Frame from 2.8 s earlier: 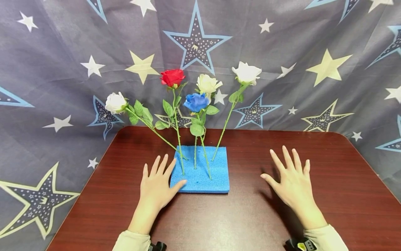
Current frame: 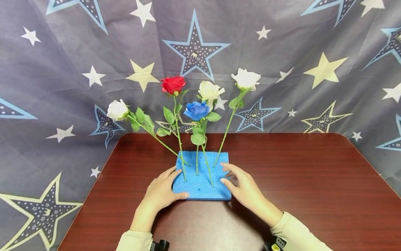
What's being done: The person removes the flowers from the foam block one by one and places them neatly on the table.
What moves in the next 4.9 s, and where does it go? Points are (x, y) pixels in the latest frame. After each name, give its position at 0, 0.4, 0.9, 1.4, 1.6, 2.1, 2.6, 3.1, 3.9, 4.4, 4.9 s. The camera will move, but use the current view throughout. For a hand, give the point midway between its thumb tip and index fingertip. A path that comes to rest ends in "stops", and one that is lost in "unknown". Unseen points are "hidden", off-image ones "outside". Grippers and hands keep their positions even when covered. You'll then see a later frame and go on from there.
blue rose: (200, 139) (200, 139) (200, 139) (201, 141) (200, 141) (200, 141) (199, 142) (204, 137) (216, 138) (230, 143) (241, 147)
right hand: (217, 172) (209, 171) (205, 173) (205, 174) (205, 175) (204, 174) (205, 173) (207, 168) (222, 172) (235, 179) (248, 183)

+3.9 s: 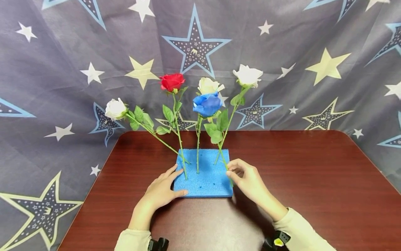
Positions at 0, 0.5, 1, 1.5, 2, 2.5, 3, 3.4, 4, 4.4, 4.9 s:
blue rose: (217, 137) (231, 141) (242, 145) (252, 149) (257, 149) (258, 148) (251, 149) (247, 151) (247, 153) (249, 153) (251, 153)
right hand: (223, 170) (236, 177) (249, 181) (260, 184) (264, 186) (261, 182) (255, 181) (252, 180) (251, 179) stops

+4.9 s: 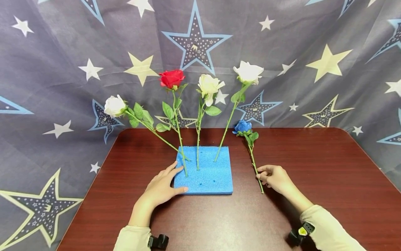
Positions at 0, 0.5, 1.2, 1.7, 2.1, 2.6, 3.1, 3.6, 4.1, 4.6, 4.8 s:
right hand: (252, 174) (252, 173) (248, 168) (235, 166) (221, 166) (201, 166) (186, 164) (180, 161) stops

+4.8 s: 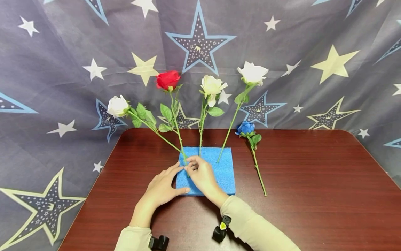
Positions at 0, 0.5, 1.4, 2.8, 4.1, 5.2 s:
red rose: (175, 121) (175, 120) (179, 117) (173, 119) (198, 137) (227, 148)
right hand: (182, 164) (181, 163) (182, 160) (195, 167) (226, 181) (255, 186)

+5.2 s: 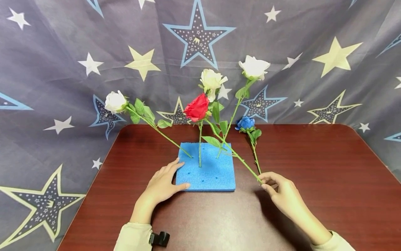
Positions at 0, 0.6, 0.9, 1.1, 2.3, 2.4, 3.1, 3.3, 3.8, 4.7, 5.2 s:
red rose: (226, 144) (248, 146) (255, 149) (260, 150) (281, 151) (281, 151) (279, 153) (278, 152) (274, 156) stops
right hand: (255, 182) (273, 183) (282, 185) (286, 187) (299, 191) (297, 191) (287, 187) (286, 186) (283, 188) (282, 187) (274, 179)

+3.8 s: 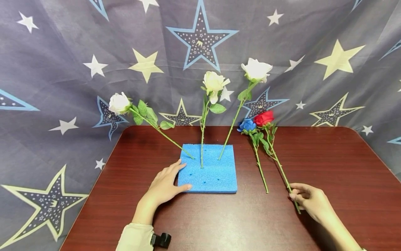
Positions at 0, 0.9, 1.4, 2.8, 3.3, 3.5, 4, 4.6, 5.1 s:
right hand: (285, 190) (284, 189) (276, 181) (224, 167) (216, 159) (213, 156) (204, 155) (201, 152) (199, 151)

